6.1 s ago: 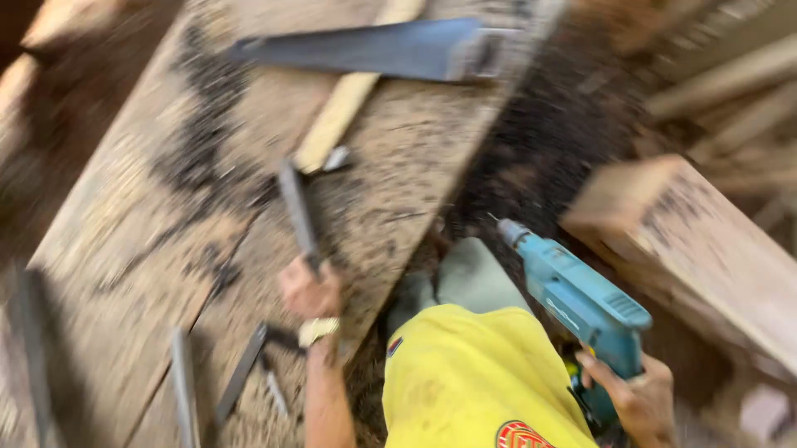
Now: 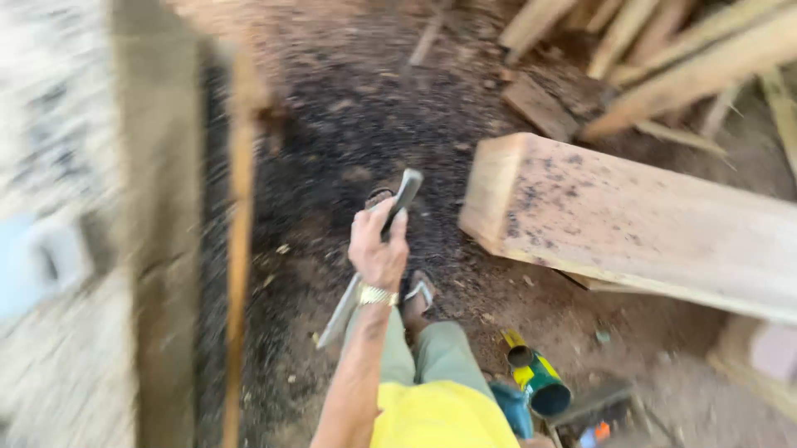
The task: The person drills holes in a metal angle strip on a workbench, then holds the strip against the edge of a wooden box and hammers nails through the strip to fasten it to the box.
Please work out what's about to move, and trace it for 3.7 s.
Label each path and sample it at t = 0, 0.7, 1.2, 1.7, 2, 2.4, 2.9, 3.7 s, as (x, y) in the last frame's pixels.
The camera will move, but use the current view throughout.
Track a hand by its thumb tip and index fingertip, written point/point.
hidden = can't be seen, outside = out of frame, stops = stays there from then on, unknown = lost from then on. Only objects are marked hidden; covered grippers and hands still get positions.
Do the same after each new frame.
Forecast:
grey metal angle strip: (367, 259) outside outside outside outside outside outside outside
left hand: (405, 218)/(395, 204) outside outside outside outside outside outside outside

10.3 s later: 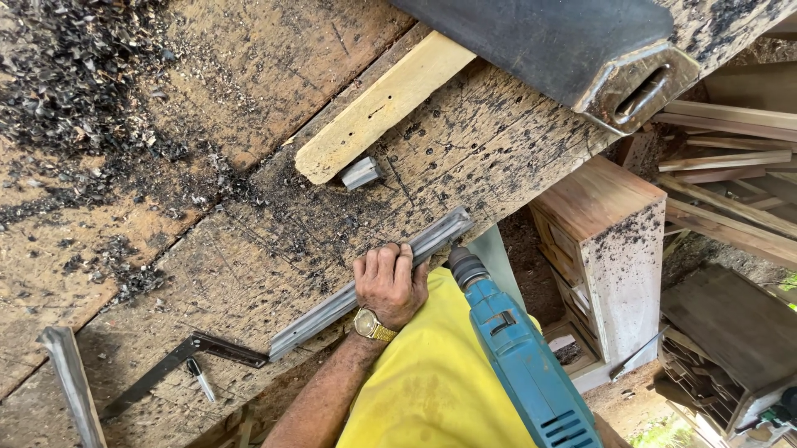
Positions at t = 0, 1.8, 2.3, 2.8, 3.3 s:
grey metal angle strip: (367, 286) (363, 286) (368, 287) (368, 277) (373, 260)
left hand: (425, 261)/(408, 245) (420, 258)/(402, 244) (424, 259)/(406, 245) (414, 242)/(411, 236) (448, 266)/(426, 250)

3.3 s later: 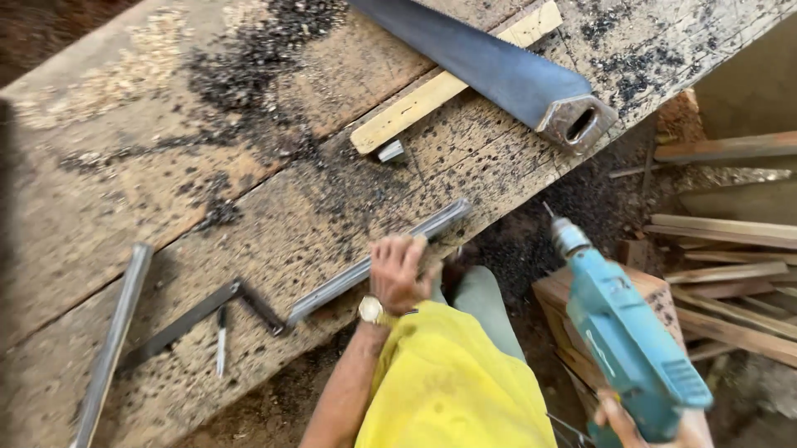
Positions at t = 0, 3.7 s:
grey metal angle strip: (376, 263) outside
left hand: (438, 262)/(422, 241) (520, 437)/(505, 396)
right hand: (569, 402)/(584, 379) outside/(495, 447)

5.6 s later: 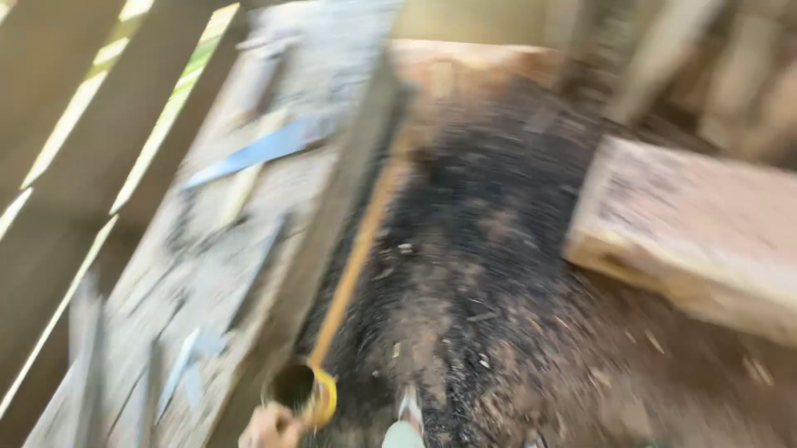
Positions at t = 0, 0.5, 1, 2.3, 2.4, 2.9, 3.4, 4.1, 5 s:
grey metal angle strip: (258, 268) (258, 268) (258, 268) (258, 268) (258, 268) (258, 268) (213, 433) (216, 430) (224, 436)
claw hammer: hidden hidden (437, 275) (326, 252) (323, 259) (317, 305) (271, 329) (255, 354) (236, 366)
yellow-orange tin can: (303, 393) outside outside stops
small nail: hidden hidden hidden outside outside (218, 383) (208, 358) (215, 357) (220, 359)
left hand: (291, 409)/(275, 413) outside outside outside outside (217, 377)/(214, 379) (205, 357)/(201, 355) (214, 356)/(210, 355) (223, 360)/(214, 359)

